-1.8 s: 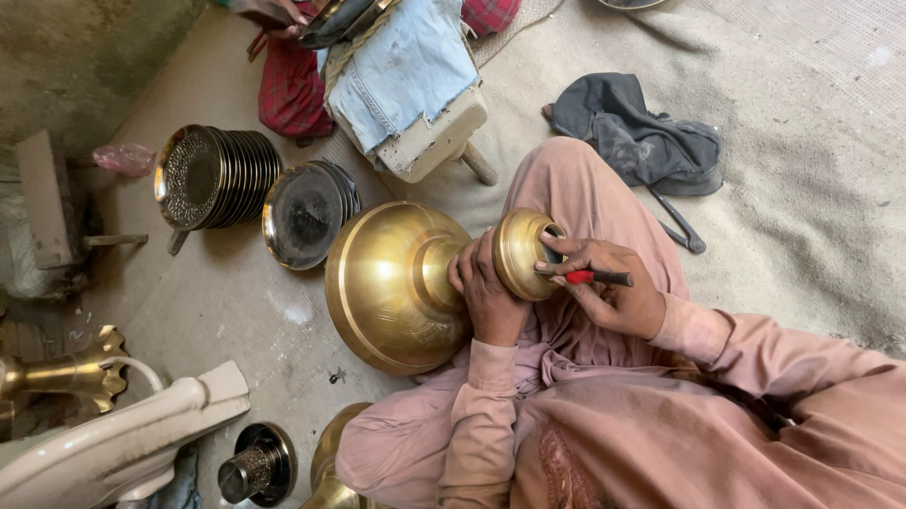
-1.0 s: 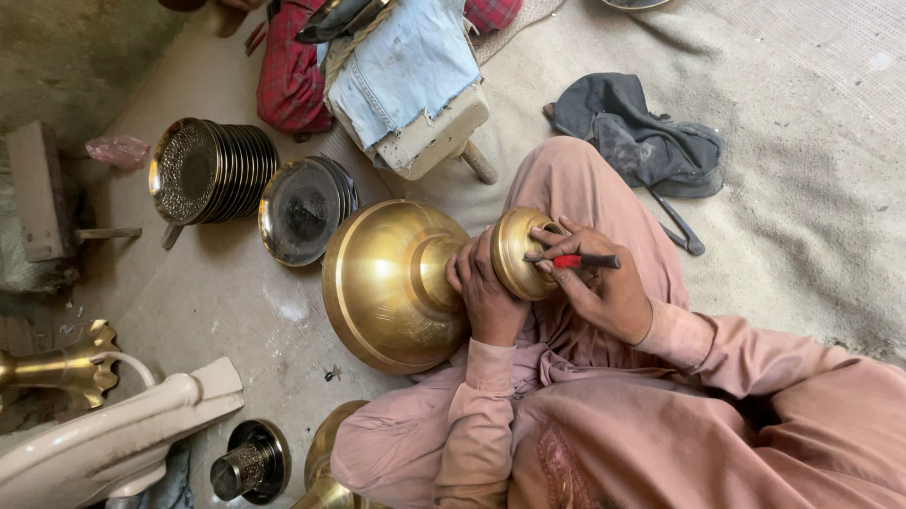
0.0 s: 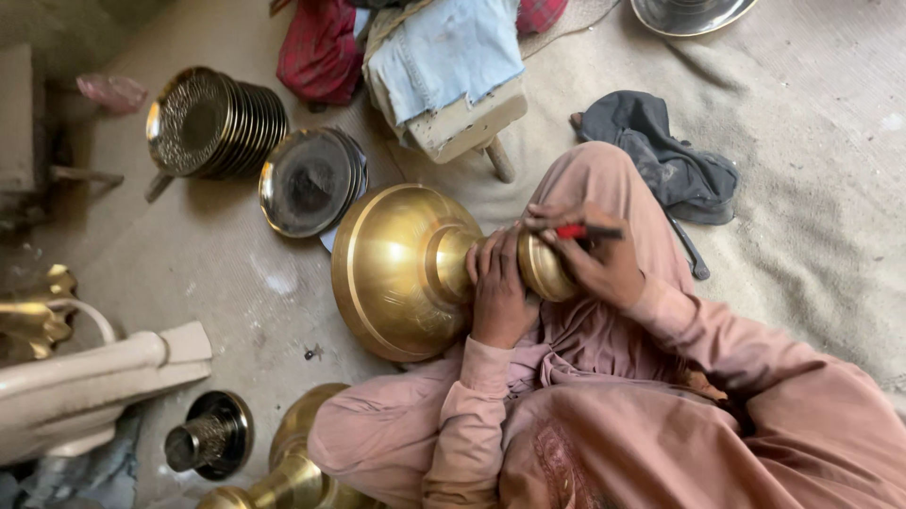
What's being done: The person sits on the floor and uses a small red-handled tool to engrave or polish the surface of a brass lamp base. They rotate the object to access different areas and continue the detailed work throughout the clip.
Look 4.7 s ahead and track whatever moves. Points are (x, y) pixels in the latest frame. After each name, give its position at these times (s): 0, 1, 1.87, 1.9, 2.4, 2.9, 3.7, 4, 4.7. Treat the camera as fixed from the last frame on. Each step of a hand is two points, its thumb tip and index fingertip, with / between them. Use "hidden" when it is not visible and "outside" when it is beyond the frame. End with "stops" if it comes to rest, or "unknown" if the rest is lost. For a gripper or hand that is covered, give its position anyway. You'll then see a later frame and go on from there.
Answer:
red-handled engraving tool: (572, 232) (577, 199) (627, 221) (631, 216) (646, 193) (626, 226) (639, 233) (645, 228) (657, 230)
left hand: (543, 278)/(514, 226) (360, 324)/(344, 309) (362, 314)/(345, 300) (362, 310)/(345, 296) (365, 283)/(351, 269) (382, 307)/(362, 292) (382, 302)/(363, 288) (378, 300)/(361, 284) (386, 310)/(366, 297)
right hand: (552, 235)/(545, 229) (552, 205)/(559, 203) (595, 228)/(603, 222) (599, 223)/(607, 217) (620, 197)/(627, 196) (596, 233)/(615, 232) (610, 248)/(620, 241) (612, 237)/(636, 233) (621, 234)/(636, 232)

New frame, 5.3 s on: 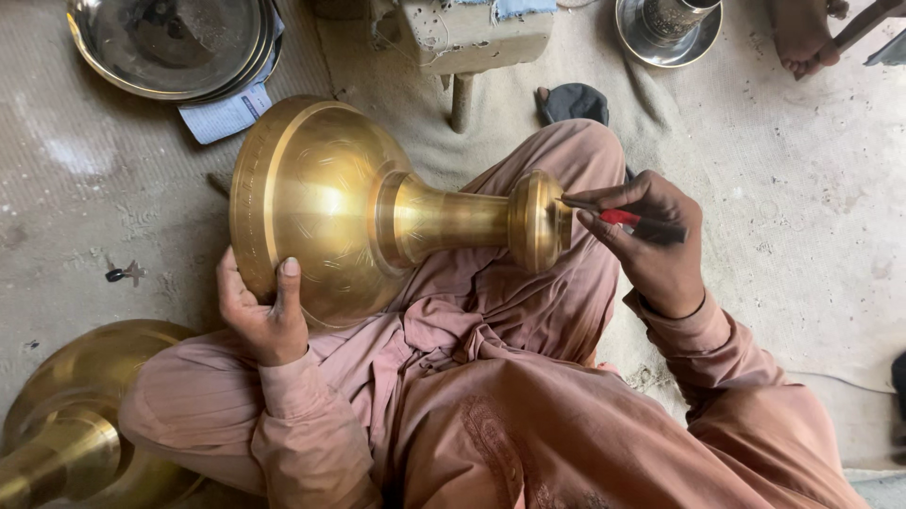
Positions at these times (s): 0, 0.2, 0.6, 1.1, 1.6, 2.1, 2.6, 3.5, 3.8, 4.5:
red-handled engraving tool: (621, 218) (626, 219) (616, 222) (586, 233) (592, 220) (589, 247) (589, 282) (579, 256) (579, 268) (577, 289)
left hand: (289, 262)/(253, 235) (287, 265)/(252, 240) (276, 269)/(246, 242) (276, 271)/(249, 244) (279, 270)/(250, 243) (280, 265)/(248, 239) (280, 265)/(244, 239) (268, 268)/(227, 238) (263, 268)/(224, 241) (269, 264)/(231, 237)
right hand: (588, 214)/(602, 209) (591, 214)/(608, 208) (583, 221)/(596, 219) (557, 237)/(568, 229) (563, 226)/(577, 230) (562, 251)/(573, 250) (563, 285)/(566, 276) (555, 257)/(561, 252) (557, 267)/(567, 265) (555, 296)/(563, 285)

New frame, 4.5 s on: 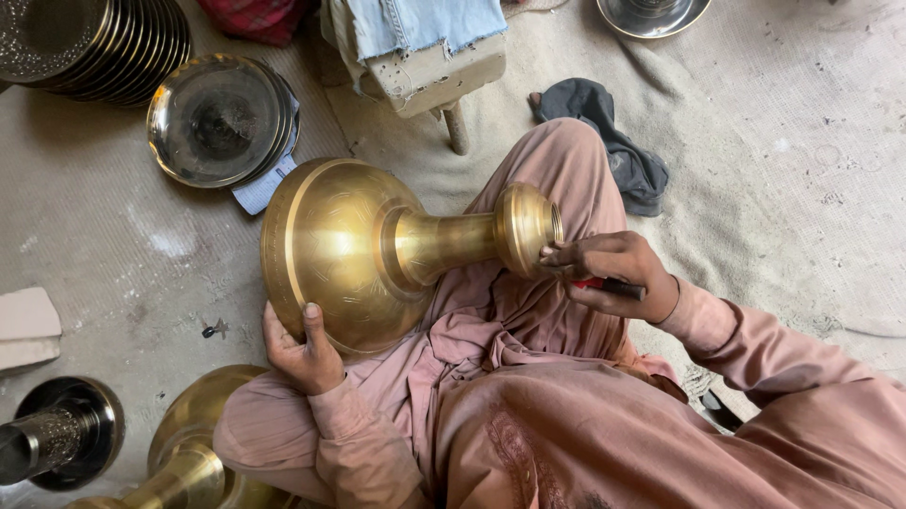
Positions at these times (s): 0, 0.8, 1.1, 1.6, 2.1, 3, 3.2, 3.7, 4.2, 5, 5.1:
red-handled engraving tool: (589, 283) (564, 167) (556, 221) (563, 212) (573, 243) (574, 252) (562, 222) (563, 214) (571, 243) (576, 266) (579, 269)
right hand: (567, 293)/(574, 281) (532, 166)/(549, 172) (544, 228)/(545, 215) (547, 225)/(559, 217) (554, 255)/(558, 248) (551, 257)/(551, 250) (545, 229)/(552, 218) (547, 225)/(556, 215) (554, 255)/(558, 245) (562, 275)/(567, 264) (562, 277)/(572, 267)

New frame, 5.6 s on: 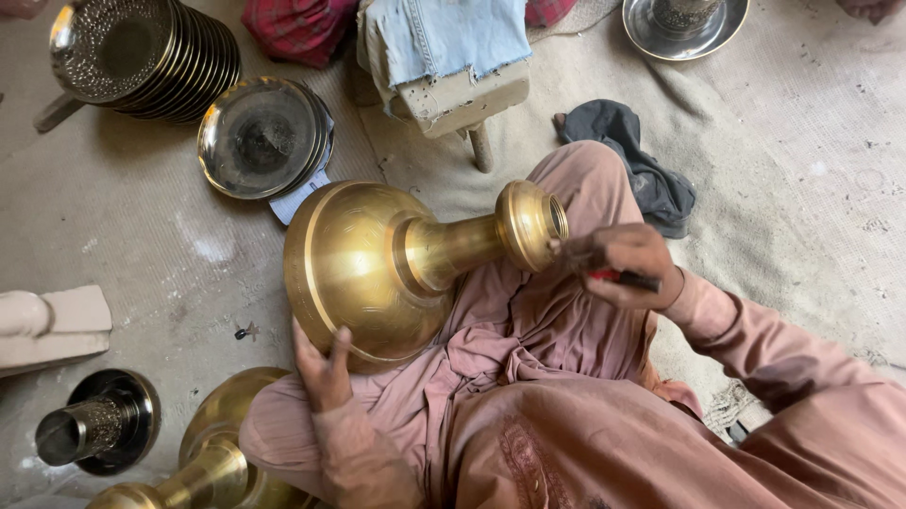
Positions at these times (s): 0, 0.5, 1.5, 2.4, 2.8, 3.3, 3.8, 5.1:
red-handled engraving tool: (606, 274) (531, 154) (580, 219) (593, 262) (597, 278) (603, 268) (577, 248) (593, 276)
left hand: (348, 329)/(319, 301) (323, 309)/(294, 287) (336, 302)/(298, 268) (335, 301)/(294, 268) (333, 303)/(291, 270) stops
right hand: (586, 281)/(602, 277) (504, 161)/(513, 159) (560, 232)/(573, 228) (574, 273)/(572, 261) (577, 286)/(587, 273) (578, 272)/(585, 268) (559, 255)/(567, 243) (575, 286)/(569, 264)

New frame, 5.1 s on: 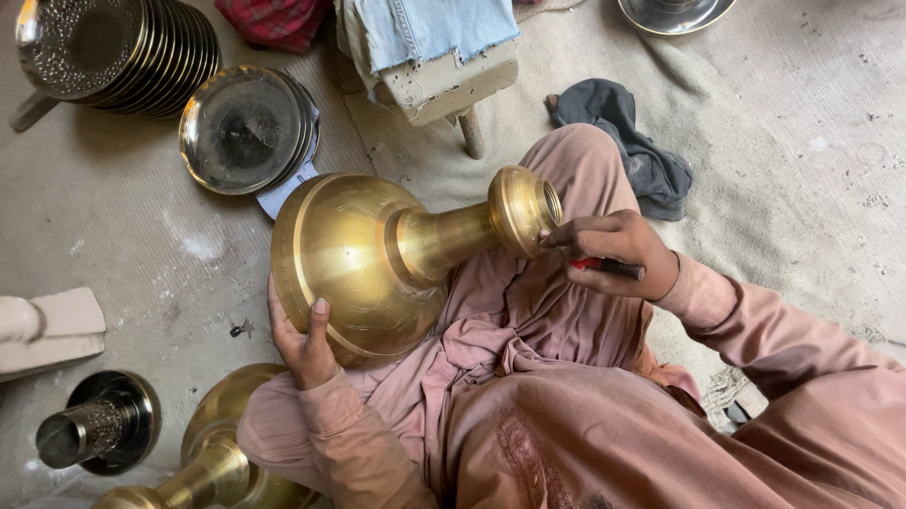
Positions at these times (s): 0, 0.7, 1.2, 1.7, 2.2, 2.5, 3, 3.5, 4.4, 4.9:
red-handled engraving tool: (589, 263) (531, 165) (521, 142) (567, 222) (578, 225) (584, 239) (589, 259) (569, 201) (566, 196) (567, 207)
left hand: (323, 300)/(278, 267) (378, 348)/(365, 341) (320, 272)/(283, 242) (326, 281)/(285, 251) (328, 277)/(287, 245) (326, 277)/(285, 246) stops
right hand: (570, 274)/(564, 252) (520, 179)/(523, 180) (497, 148)/(503, 143) (550, 229)/(557, 219) (560, 236)/(569, 227) (567, 249)/(557, 237) (570, 269)/(580, 255) (552, 207)/(562, 205) (550, 211)/(561, 200) (550, 216)/(564, 211)

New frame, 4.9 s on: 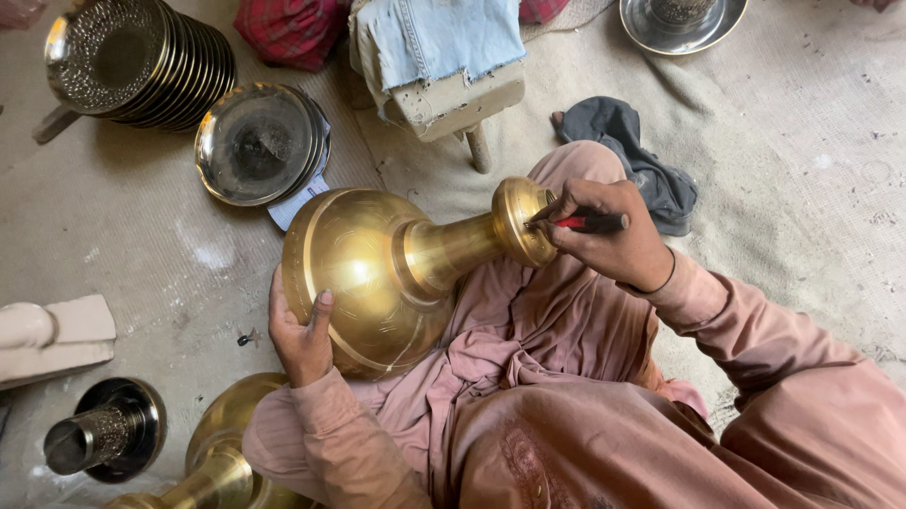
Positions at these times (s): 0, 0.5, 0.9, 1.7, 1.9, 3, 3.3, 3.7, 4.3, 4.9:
red-handled engraving tool: (572, 222) (582, 246) (588, 255) (588, 260) (593, 266) (517, 150) (531, 159) (562, 209) (571, 211) (574, 227)
left hand: (329, 291)/(288, 259) (326, 291)/(285, 261) (328, 292)/(284, 261) (324, 294)/(280, 264) (323, 297)/(280, 265) (342, 335)/(315, 320) (323, 291)/(297, 268) stops
right hand: (555, 230)/(569, 225) (565, 256)/(562, 244) (568, 269)/(573, 257) (569, 273)/(583, 262) (576, 280)/(584, 266) (489, 162)/(496, 160) (509, 165)/(517, 159) (547, 218)/(545, 207) (552, 226)/(562, 218) (556, 243)/(570, 237)

